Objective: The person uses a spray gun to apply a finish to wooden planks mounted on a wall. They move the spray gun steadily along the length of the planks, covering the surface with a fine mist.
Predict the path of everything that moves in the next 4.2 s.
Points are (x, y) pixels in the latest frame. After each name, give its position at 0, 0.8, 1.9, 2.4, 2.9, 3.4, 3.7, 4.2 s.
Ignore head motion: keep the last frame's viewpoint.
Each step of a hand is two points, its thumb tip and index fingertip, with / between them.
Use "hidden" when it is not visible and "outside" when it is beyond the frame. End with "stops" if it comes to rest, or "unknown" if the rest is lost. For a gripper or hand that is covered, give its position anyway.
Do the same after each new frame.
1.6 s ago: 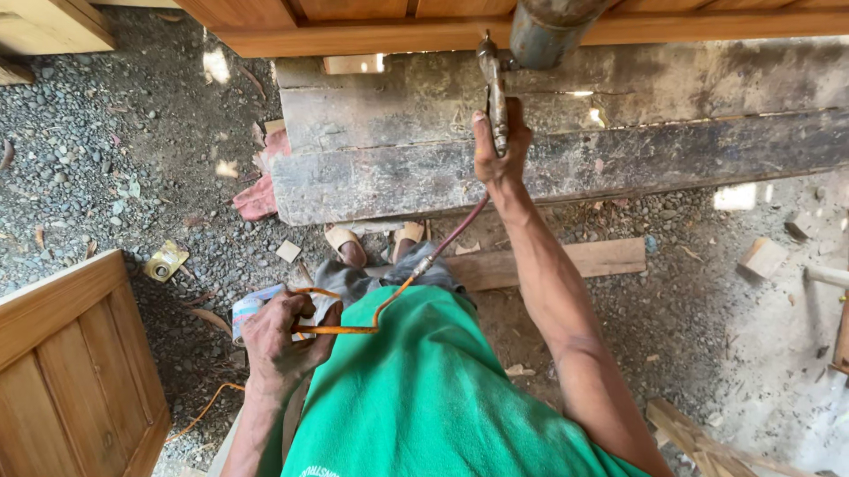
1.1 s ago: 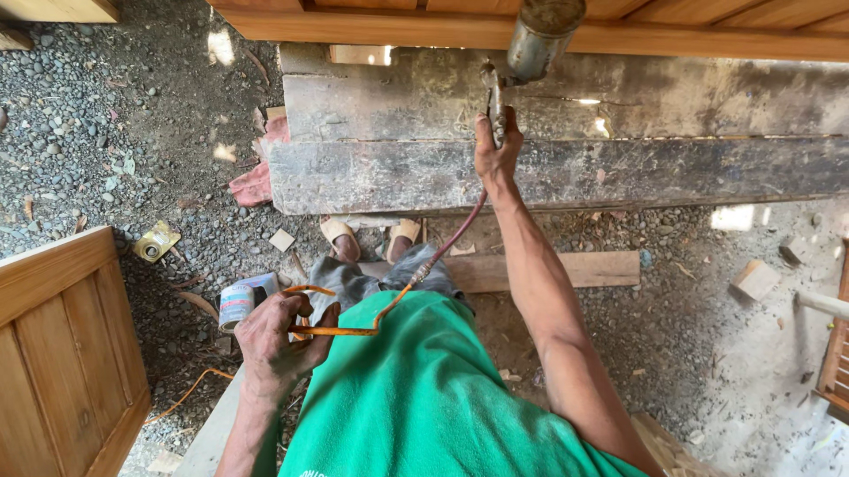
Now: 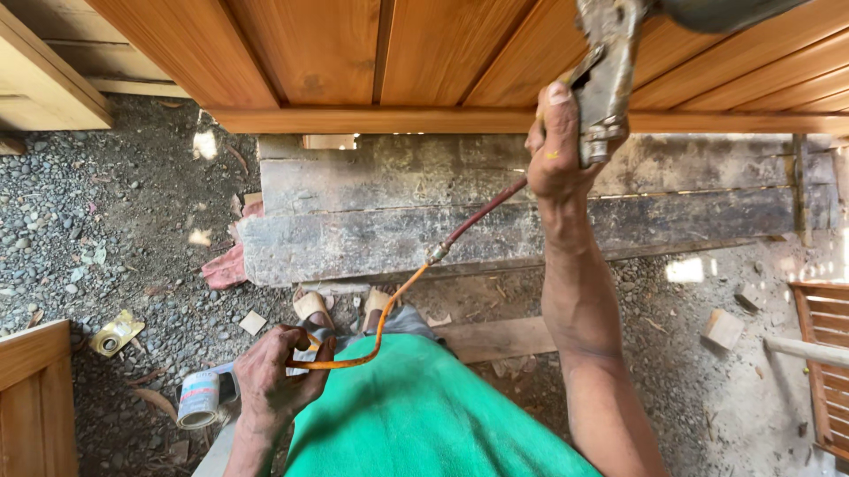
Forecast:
metal spray gun with paint cup: (613, 53) (669, 80) (472, 149) (490, 137) (638, 79) (775, 107) (773, 114) (643, 127)
orange and maroon air hose: (385, 315) (396, 325) (384, 364) (392, 366) (409, 333) (405, 319) (411, 315) (411, 338)
left hand: (330, 340)/(303, 337) (338, 347)/(307, 349) (340, 362)/(312, 358) (343, 354)/(316, 351) (350, 342)/(321, 340) (338, 325)/(306, 318) (343, 315)/(315, 305) (342, 319)/(316, 310)
right hand: (560, 93)/(556, 87) (615, 78)/(613, 53) (454, 180)/(456, 182) (471, 170)/(474, 166) (605, 79)/(596, 62) (771, 44)/(737, 38) (765, 49)/(722, 54) (621, 124)/(617, 110)

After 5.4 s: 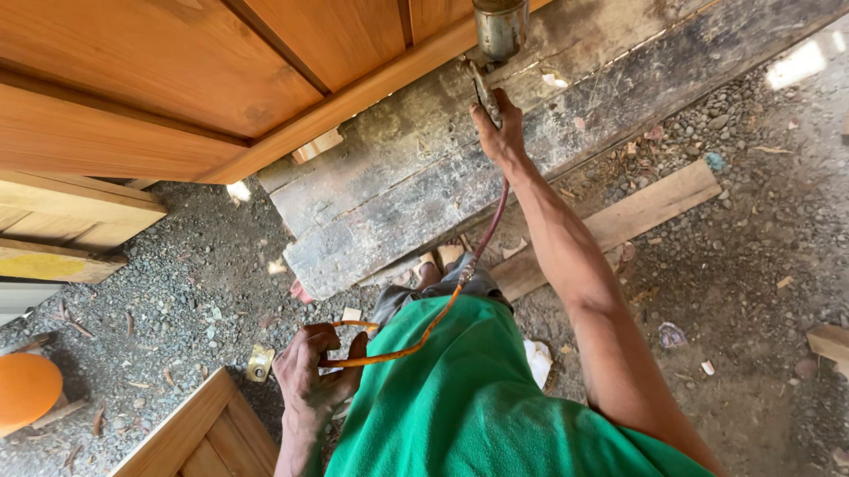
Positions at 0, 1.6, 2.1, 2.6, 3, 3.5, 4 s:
metal spray gun with paint cup: (487, 69) outside (558, 10) (519, 46) (539, 10) outside outside
orange and maroon air hose: (426, 334) (431, 307) (454, 311) (511, 296) (540, 302) (558, 277) (557, 251)
left hand: (363, 337)/(333, 342) (356, 324)/(323, 330) (389, 311)/(358, 314) (451, 304)/(426, 308) (487, 303)/(462, 311) (509, 302)/(485, 312) (510, 299)/(485, 313)
right hand: (473, 100)/(479, 102) outside (545, 44)/(545, 36) (510, 87)/(516, 89) (528, 60)/(534, 61) outside outside

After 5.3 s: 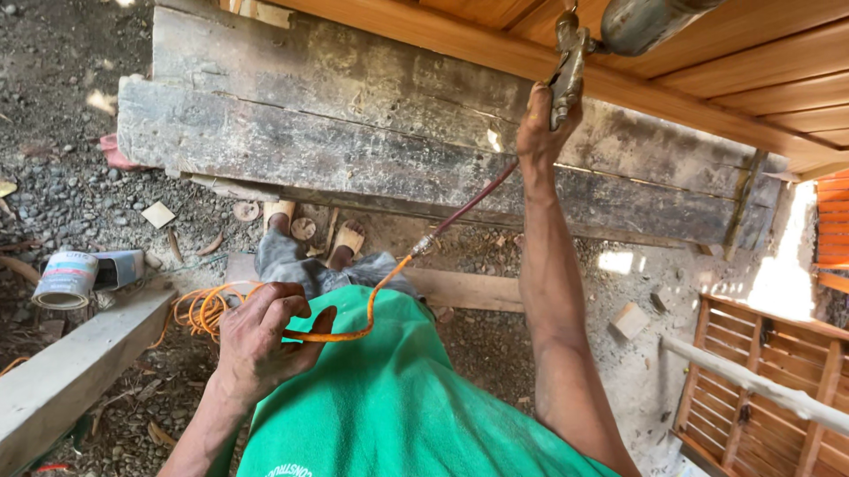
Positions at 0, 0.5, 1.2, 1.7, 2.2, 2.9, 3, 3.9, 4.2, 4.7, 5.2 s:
metal spray gun with paint cup: (577, 53) (509, 76) (727, 22) outside (848, 72) (629, 93) (607, 96) (570, 97) (640, 97) outside outside
orange and maroon air hose: (371, 302) (367, 294) (389, 287) (438, 295) (408, 289) (358, 298) (352, 296) (375, 301) (417, 320) (476, 305) (491, 290)
left hand: (331, 311)/(302, 308) (323, 313)/(296, 311) (354, 309)/(329, 301) (369, 304)/(340, 291) (340, 288)/(313, 268) (298, 295)/(264, 276) (293, 295)/(259, 277) (314, 304)/(285, 288) (367, 311)/(342, 298) (414, 320)/(393, 309) (433, 315)/(411, 309)
right hand: (545, 87)/(545, 83) (485, 103)/(486, 105) (651, 52)/(623, 67) outside (811, 44)/(761, 65) (598, 110)/(595, 106) (580, 113)/(576, 111) (537, 115)/(538, 114) (600, 118)/(592, 123) outside/(832, 49) outside

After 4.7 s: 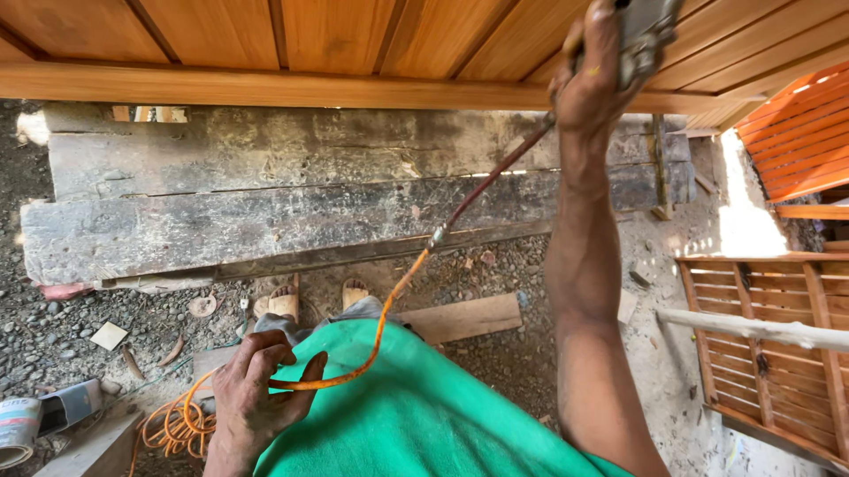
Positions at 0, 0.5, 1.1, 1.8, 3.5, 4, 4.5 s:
metal spray gun with paint cup: (643, 29) (748, 13) (687, 19) (501, 90) (692, 19) (645, 47) (539, 96)
orange and maroon air hose: (381, 325) (391, 305) (415, 313) (413, 337) (410, 320) (401, 328) (399, 347)
left hand: (321, 357)/(288, 351) (339, 347)/(306, 346) (357, 344)/(324, 344) (373, 354)/(348, 353) (346, 363)/(317, 378) (330, 364)/(300, 380) (329, 370)/(301, 379)
right hand: (601, 19)/(584, 11) outside (647, 9)/(605, 31) (483, 114)/(482, 115) outside (624, 7)/(612, 14) (519, 99)/(515, 101)

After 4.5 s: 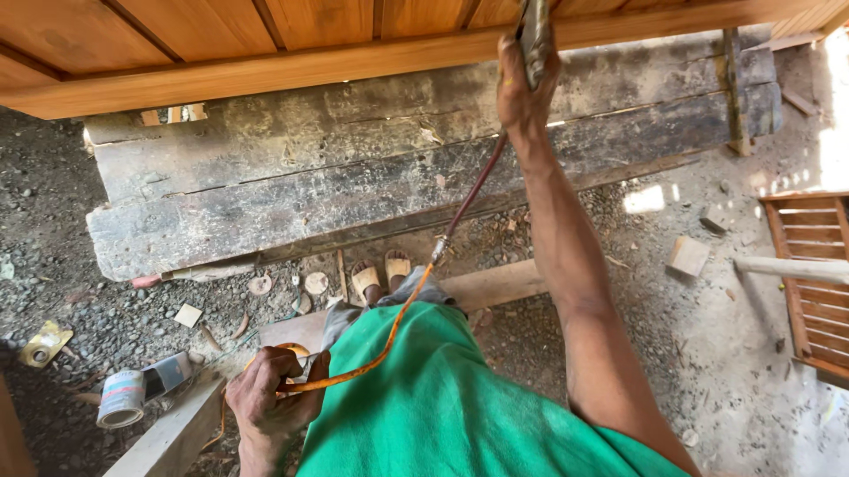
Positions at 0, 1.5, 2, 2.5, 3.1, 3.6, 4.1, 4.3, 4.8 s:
metal spray gun with paint cup: (536, 33) hidden hidden (657, 35) (551, 68) (513, 75) (572, 41) outside outside
orange and maroon air hose: (394, 329) (406, 298) (416, 307) (449, 313) (479, 296) (475, 292) (498, 304) (497, 287) (517, 263)
left hand: (326, 355)/(295, 366) (336, 340)/(307, 346) (343, 341)/(311, 349) (379, 326)/(351, 335) (424, 314)/(405, 321) (425, 318)/(405, 325) (441, 311)/(421, 317) (447, 305)/(425, 313) (464, 307)/(443, 312)

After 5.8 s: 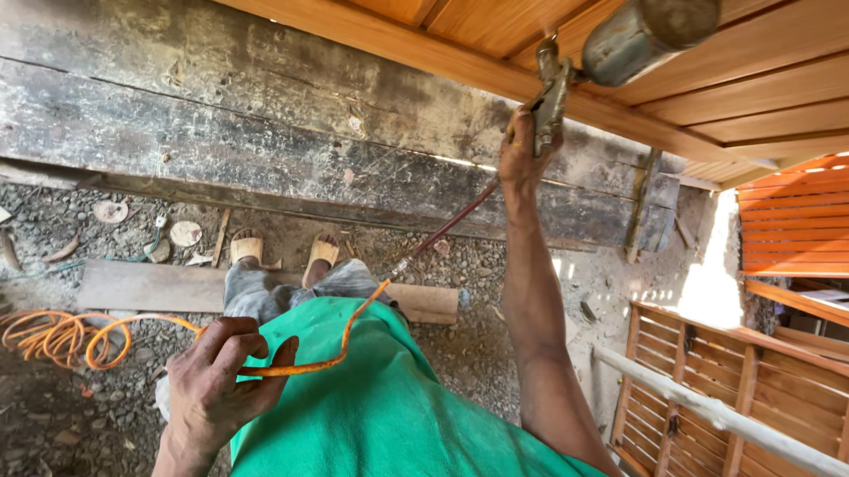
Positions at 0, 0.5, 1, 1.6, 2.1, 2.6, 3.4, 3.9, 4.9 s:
metal spray gun with paint cup: (560, 87) (494, 103) (581, 88) outside (824, 90) (641, 99) (518, 116) (589, 97) (848, 128)
orange and maroon air hose: (348, 329) (355, 332) (364, 335) (372, 298) (360, 303) (362, 321) (358, 337) (352, 324) (357, 299)
left hand: (294, 344)/(259, 349) (303, 343)/(271, 348) (306, 337)/(273, 349) (284, 316)/(247, 323) (260, 313)/(219, 319) (278, 317)/(242, 323) (274, 335)/(244, 339) (266, 322)/(227, 328) (250, 324)/(209, 327)
right hand: (523, 111)/(518, 117) (468, 132)/(468, 128) (543, 111)/(537, 125) outside/(786, 14) (816, 34)/(755, 51) (610, 114)/(603, 103) (488, 138)/(489, 143) (546, 117)/(547, 115) outside/(817, 44)

